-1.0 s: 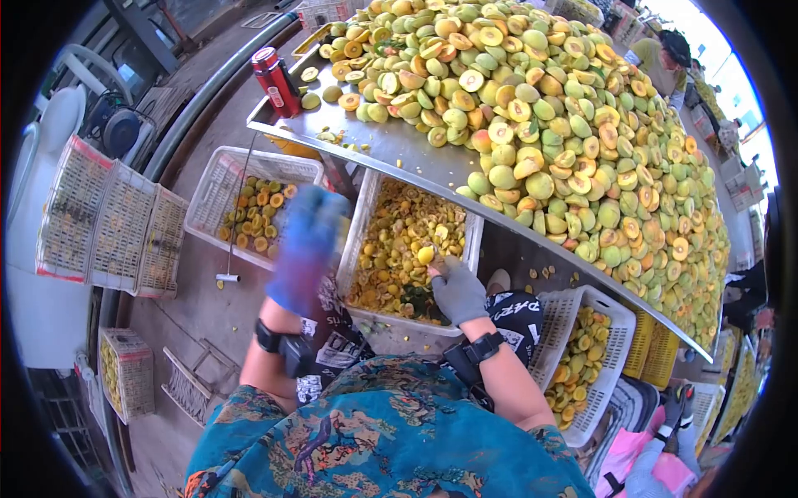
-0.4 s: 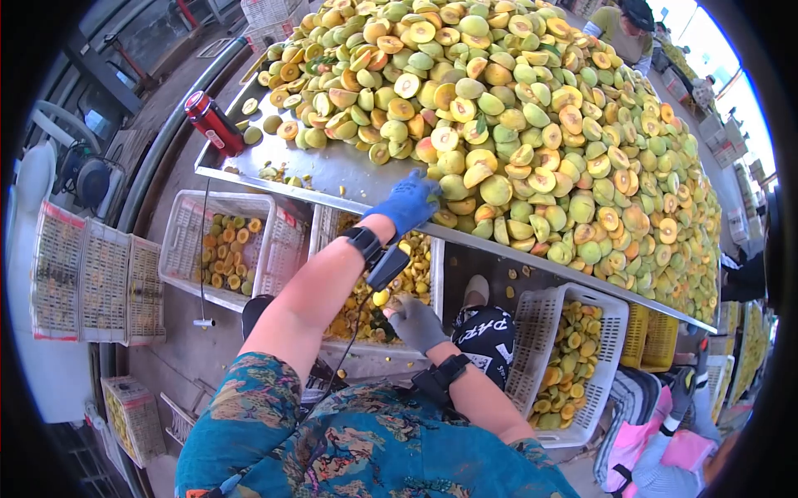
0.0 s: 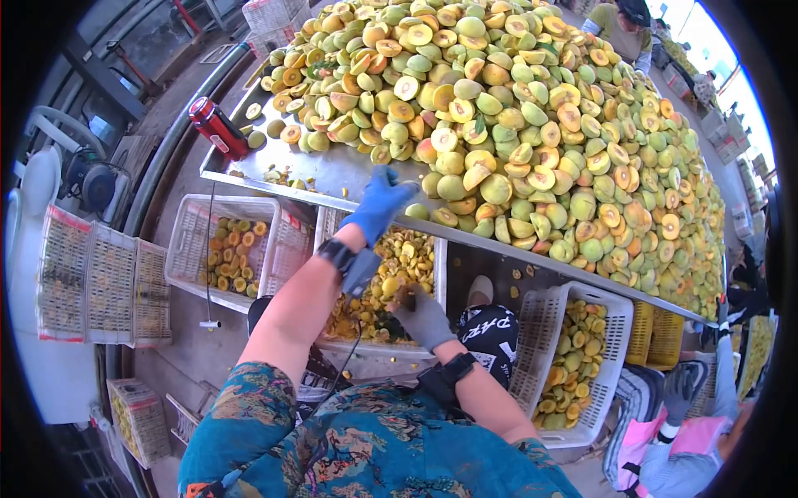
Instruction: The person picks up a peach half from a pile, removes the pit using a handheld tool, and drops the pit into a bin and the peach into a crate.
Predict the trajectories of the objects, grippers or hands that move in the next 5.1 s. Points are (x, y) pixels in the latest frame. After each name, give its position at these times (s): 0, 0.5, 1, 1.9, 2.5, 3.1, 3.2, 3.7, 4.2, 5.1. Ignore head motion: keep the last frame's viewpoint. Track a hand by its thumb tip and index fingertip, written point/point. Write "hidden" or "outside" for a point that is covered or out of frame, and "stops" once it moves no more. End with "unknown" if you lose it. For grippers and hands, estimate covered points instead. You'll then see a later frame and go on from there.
handheld pitting tool: (404, 298) (363, 308) (346, 339) (342, 336) (363, 290) (391, 297) (392, 296) (406, 271) (363, 305) (336, 353)
yellow-green peach half: (390, 178) (327, 290) (306, 323) (304, 293) (312, 322) hidden hidden hidden hidden hidden
orange-fleshed peach half: hidden hidden hidden hidden hidden hidden hidden (380, 199) (341, 277) (325, 332)
left hand: (413, 185)/(395, 170) (325, 268)/(351, 259) (285, 302)/(324, 293) (279, 259)/(315, 263) (305, 285)/(322, 293) (394, 190)/(385, 169) (408, 180)/(397, 158) (374, 191)/(385, 175) (308, 273)/(344, 248) (301, 300)/(347, 317)
right hand: (394, 304)/(408, 289) (349, 323)/(369, 296) (335, 351)/(347, 333) (343, 329)/(333, 343) (361, 303)/(370, 285) (386, 302)/(393, 297) (387, 300)/(392, 298) (394, 285)/(406, 273) (348, 321)/(366, 302) (332, 371)/(344, 388)

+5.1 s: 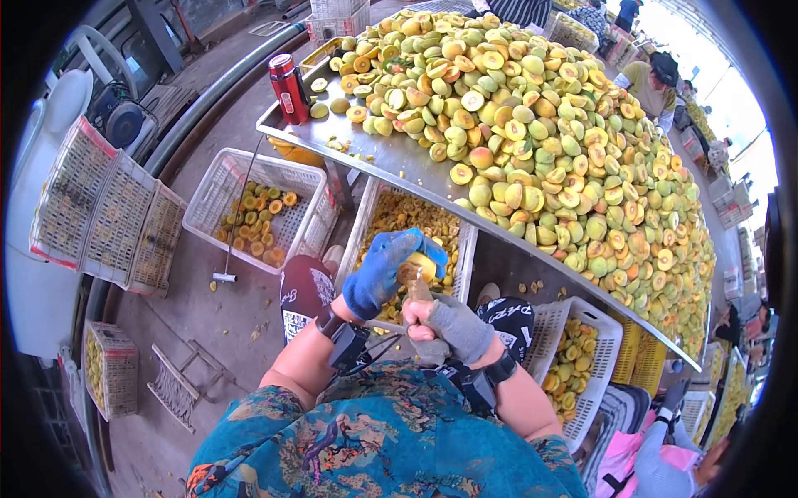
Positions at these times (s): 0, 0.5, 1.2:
handheld pitting tool: (419, 290) (432, 265) (441, 253)
orange-fleshed peach half: (420, 265) (401, 234) (392, 248)
left hand: (413, 230)/(439, 256) (410, 238)/(406, 226) (381, 222)/(400, 230)
right hand: (414, 306)/(416, 327) (421, 279)/(428, 269) (435, 258)/(446, 249)

